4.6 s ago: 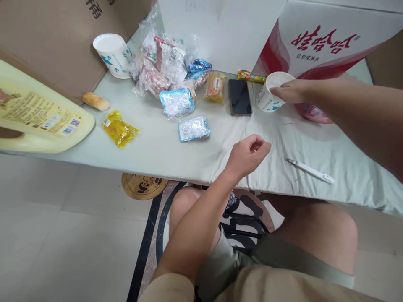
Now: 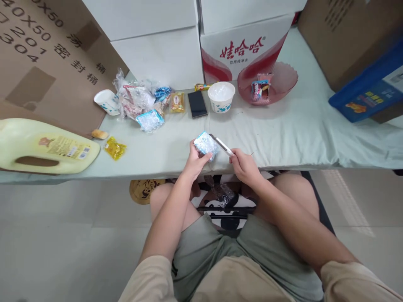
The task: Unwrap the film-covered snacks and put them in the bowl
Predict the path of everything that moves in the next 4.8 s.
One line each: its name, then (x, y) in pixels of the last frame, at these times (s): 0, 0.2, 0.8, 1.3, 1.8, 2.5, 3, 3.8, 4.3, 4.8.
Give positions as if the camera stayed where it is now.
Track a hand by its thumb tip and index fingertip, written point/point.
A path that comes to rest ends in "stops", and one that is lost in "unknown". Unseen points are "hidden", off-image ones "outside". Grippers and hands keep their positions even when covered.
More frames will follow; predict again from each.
blue snack packet: (206, 145) (207, 147) (192, 142) (217, 153) (215, 149) (223, 152) (221, 154) (216, 154) (216, 154) (223, 153)
clear plastic film: (206, 145) (207, 147) (192, 142) (219, 155) (221, 150) (224, 152) (221, 154) (215, 154) (225, 152) (223, 146)
white utility knife: (222, 145) (220, 148) (238, 141) (254, 135) stops
left hand: (213, 153)/(202, 143) (216, 154)/(204, 142) (194, 144)/(188, 137) (219, 153)/(211, 151) (204, 145)/(197, 142) (219, 159)/(221, 150) (216, 154)/(216, 152) (189, 143)/(185, 140) (206, 162)/(206, 163) (217, 160)/(217, 163)
right hand: (230, 156)/(227, 159) (229, 159)/(223, 155) (244, 150)/(240, 143) (228, 162)/(226, 161) (249, 150)/(240, 149) (235, 160)/(228, 155) (231, 162)/(228, 156) (238, 156)/(235, 150) (246, 150)/(243, 151) (230, 162)/(224, 151)

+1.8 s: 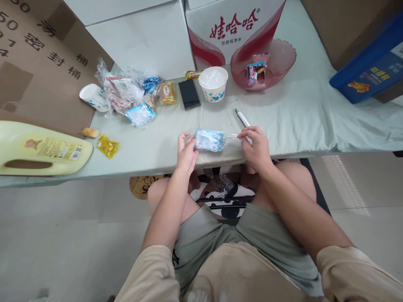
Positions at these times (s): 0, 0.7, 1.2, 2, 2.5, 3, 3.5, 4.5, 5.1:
blue snack packet: (209, 141) (218, 143) (216, 145) (210, 146) (211, 146) (216, 145) (217, 138) stops
clear plastic film: (215, 141) (219, 143) (216, 145) (209, 146) (219, 143) (216, 137) (218, 133) (216, 143) (213, 137)
left hand: (197, 137)/(190, 135) (214, 150)/(215, 141) (210, 146)/(210, 144) (181, 136)/(177, 133) (200, 155)/(201, 155) (211, 152)/(211, 155) (208, 148)/(207, 152) (208, 142)/(203, 140) (203, 128)/(199, 136)
right hand: (244, 139)/(235, 139) (231, 151)/(224, 146) (227, 153)/(223, 147) (233, 146)/(230, 140) (240, 140)/(238, 141) (224, 154)/(218, 142) (223, 159)/(217, 157) (216, 169)/(211, 169) (215, 147)/(222, 128)

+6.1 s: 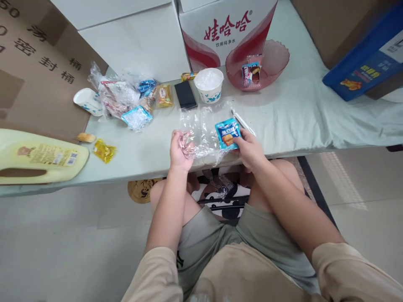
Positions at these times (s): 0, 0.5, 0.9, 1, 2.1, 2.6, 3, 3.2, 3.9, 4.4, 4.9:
blue snack packet: (229, 133) (244, 125) (255, 73) (257, 62) stops
clear plastic film: (207, 134) (198, 133) (208, 134) (208, 134) (212, 138) (210, 138) (209, 138) (211, 143) (215, 143) (213, 145) (212, 143)
left hand: (182, 128)/(179, 139) (170, 131)/(168, 139) (180, 127)/(176, 134) (180, 127)/(177, 134) (205, 152)/(206, 152) (199, 144)/(199, 147) (188, 136)/(187, 141) (190, 137)/(188, 142) (196, 143)/(190, 143) (183, 137)/(184, 144) (182, 136)/(183, 142)
right hand: (233, 139)/(231, 132) (245, 129)/(248, 125) unknown

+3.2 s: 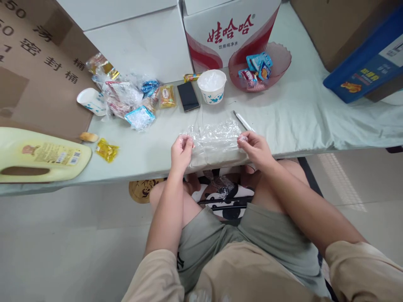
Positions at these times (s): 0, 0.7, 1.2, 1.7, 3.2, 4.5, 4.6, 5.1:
clear plastic film: (214, 143) (219, 143) (216, 145) (215, 143) (213, 145) (214, 153) stops
left hand: (194, 137)/(191, 141) (199, 143)/(193, 143) (186, 137)/(188, 144) (186, 136)/(187, 142) (178, 136)/(182, 141) (194, 138)/(195, 141) (198, 142)/(196, 142) (199, 149)/(191, 142)
right hand: (236, 139)/(239, 141) (251, 126)/(249, 128) (249, 127)/(246, 127) (245, 136)/(241, 134) (251, 146)/(246, 134) (235, 147)/(236, 148) (236, 145)/(236, 145) (234, 147)/(234, 135)

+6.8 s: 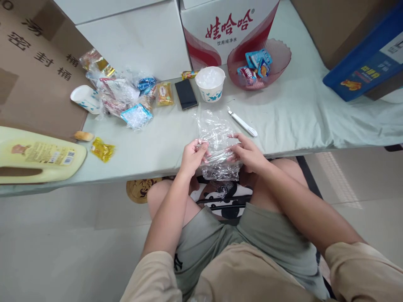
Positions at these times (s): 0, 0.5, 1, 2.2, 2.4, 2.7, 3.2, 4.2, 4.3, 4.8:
clear plastic film: (218, 146) (221, 154) (218, 147) (215, 154) (215, 154) (219, 156) (223, 146) (219, 150) (219, 152) (223, 140)
left hand: (210, 141)/(207, 145) (213, 147)/(215, 145) (212, 150)/(210, 141) (209, 149)/(204, 138) (207, 144)/(203, 140) (199, 141)/(194, 138) (212, 148)/(204, 139) (205, 147)/(202, 140) (203, 147)/(200, 138) (207, 145)/(199, 140)
right hand: (228, 147)/(227, 138) (227, 151)/(227, 142) (228, 149)/(222, 139) (227, 154)/(220, 143) (227, 157)/(218, 145) (227, 152)/(228, 128) (234, 139)/(233, 134) (231, 144)/(229, 142) (238, 139)/(233, 145) (233, 141)/(239, 134)

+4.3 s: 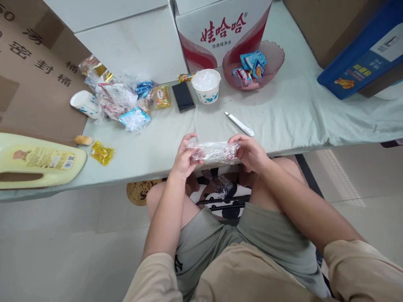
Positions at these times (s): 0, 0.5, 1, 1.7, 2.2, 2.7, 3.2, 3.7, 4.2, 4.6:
clear plastic film: (215, 153) (219, 140) (215, 140) (227, 42) (218, 71) (220, 69) (223, 66) (309, 73) (313, 71) (309, 40)
white paper cup with teal pattern: (206, 86) (206, 86) (206, 86) (206, 86) (206, 86) (210, 80) (218, 75) (303, 77) (311, 74) (307, 45)
left hand: (200, 148)/(197, 139) (204, 146)/(196, 141) (211, 146)/(204, 143) (217, 57)/(216, 51) (215, 86)/(213, 83) (215, 90)/(212, 83) (207, 81)/(208, 81) (282, 92)/(284, 92) (221, 122)/(222, 119) (213, 131)/(213, 123)
right hand: (234, 139)/(230, 145) (230, 141)/(236, 134) (216, 151)/(212, 149) (215, 147)/(207, 147) (214, 149)/(208, 152) (212, 148)/(207, 150) (217, 145)/(211, 147) (244, 127)/(242, 130) (276, 122)/(274, 125) (281, 94)/(285, 93)

